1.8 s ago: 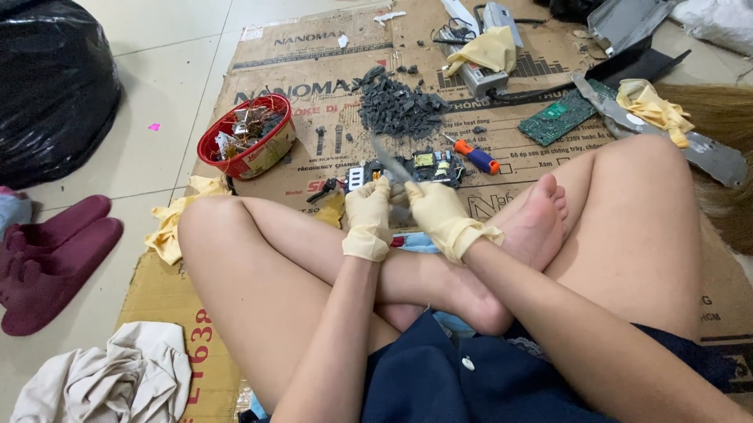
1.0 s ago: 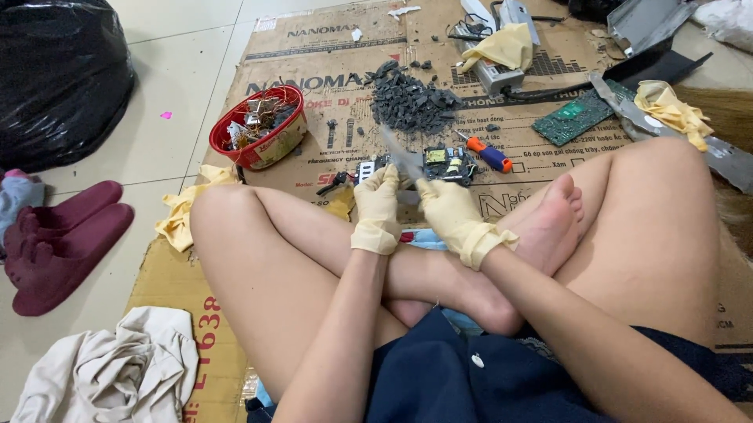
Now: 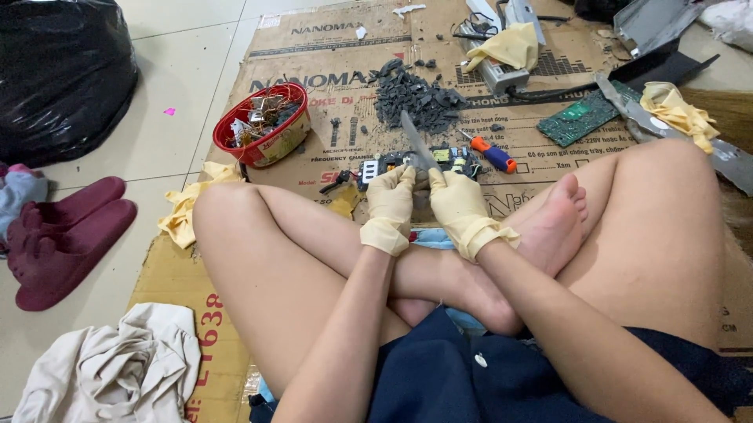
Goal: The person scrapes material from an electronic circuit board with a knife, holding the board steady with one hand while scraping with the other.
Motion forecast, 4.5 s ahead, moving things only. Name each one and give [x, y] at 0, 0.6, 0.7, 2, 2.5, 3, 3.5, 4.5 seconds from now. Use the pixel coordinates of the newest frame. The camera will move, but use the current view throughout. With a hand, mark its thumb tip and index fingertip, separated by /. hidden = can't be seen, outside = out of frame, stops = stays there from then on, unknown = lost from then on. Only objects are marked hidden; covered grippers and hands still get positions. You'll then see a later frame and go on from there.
steel-bladed knife: [425, 154] [428, 152] [426, 152] [424, 160] [426, 157] [426, 160] [429, 159] [442, 155]
right hand: [431, 172]/[434, 185] [432, 171]/[431, 190] [431, 173]/[430, 193] [428, 177]/[426, 188] [431, 174]/[431, 187] [431, 175]/[430, 187] [433, 174]/[435, 189] [447, 169]/[445, 185]

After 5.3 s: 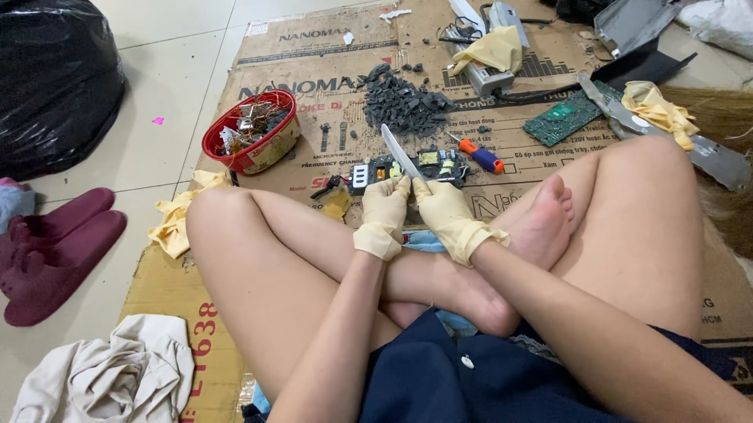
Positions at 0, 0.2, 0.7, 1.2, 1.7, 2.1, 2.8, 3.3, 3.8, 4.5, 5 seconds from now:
left hand: [406, 178]/[411, 182] [414, 178]/[413, 182] [408, 177]/[412, 182] [411, 179]/[413, 181] [410, 177]/[411, 178] [408, 178]/[411, 182] [404, 176]/[404, 179] [402, 171]/[400, 170] [393, 170]/[394, 169] [396, 173]/[403, 173] [398, 175]/[402, 176]

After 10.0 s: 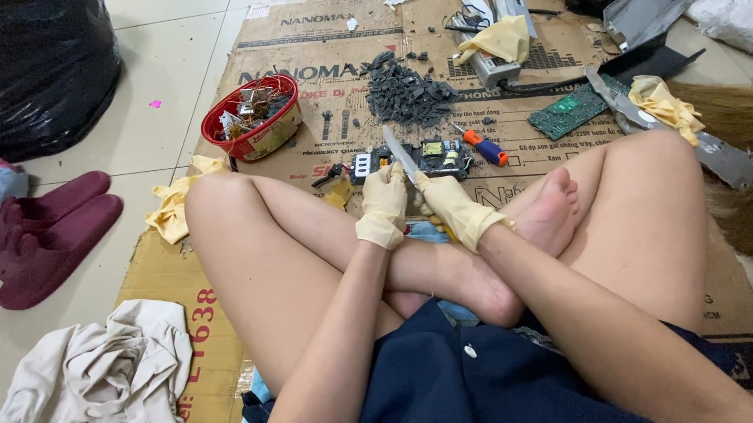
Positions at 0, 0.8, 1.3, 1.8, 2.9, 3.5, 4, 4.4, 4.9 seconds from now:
steel-bladed knife: [408, 165] [410, 168] [412, 169] [413, 166] [408, 169] [419, 175] [423, 173] [423, 167] [417, 168]
small grey metal bracket: [405, 180] [401, 181] [401, 188] [405, 180] [401, 182] [416, 154] [428, 164] [417, 167] [411, 171]
left hand: [399, 165]/[406, 169] [393, 165]/[400, 168] [392, 164]/[402, 165] [398, 169]/[402, 165] [390, 166]/[394, 164] [417, 159]/[417, 153] [408, 170]/[414, 159] [415, 172]/[421, 161] [401, 166]/[402, 161]
right hand: [419, 172]/[417, 196] [419, 182]/[417, 205] [419, 182]/[418, 209] [424, 175]/[422, 205] [419, 181]/[419, 208] [422, 187]/[425, 208] [434, 181]/[440, 202] [432, 176]/[439, 194] [426, 175]/[433, 196]

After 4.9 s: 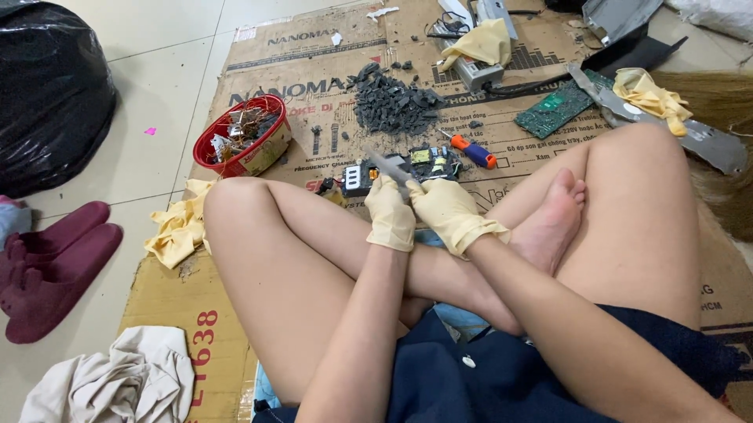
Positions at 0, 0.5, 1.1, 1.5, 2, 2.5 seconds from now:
steel-bladed knife: [402, 177] [399, 177] [398, 177] [388, 182] [392, 179] [389, 184]
left hand: [389, 176]/[390, 171] [387, 174]/[384, 168] [385, 173]/[382, 168] [382, 186]/[386, 171] [376, 182]/[387, 169] [375, 184]/[381, 170]
right hand: [411, 183]/[421, 203] [408, 186]/[415, 204] [405, 185]/[412, 204] [396, 193]/[406, 208] stops

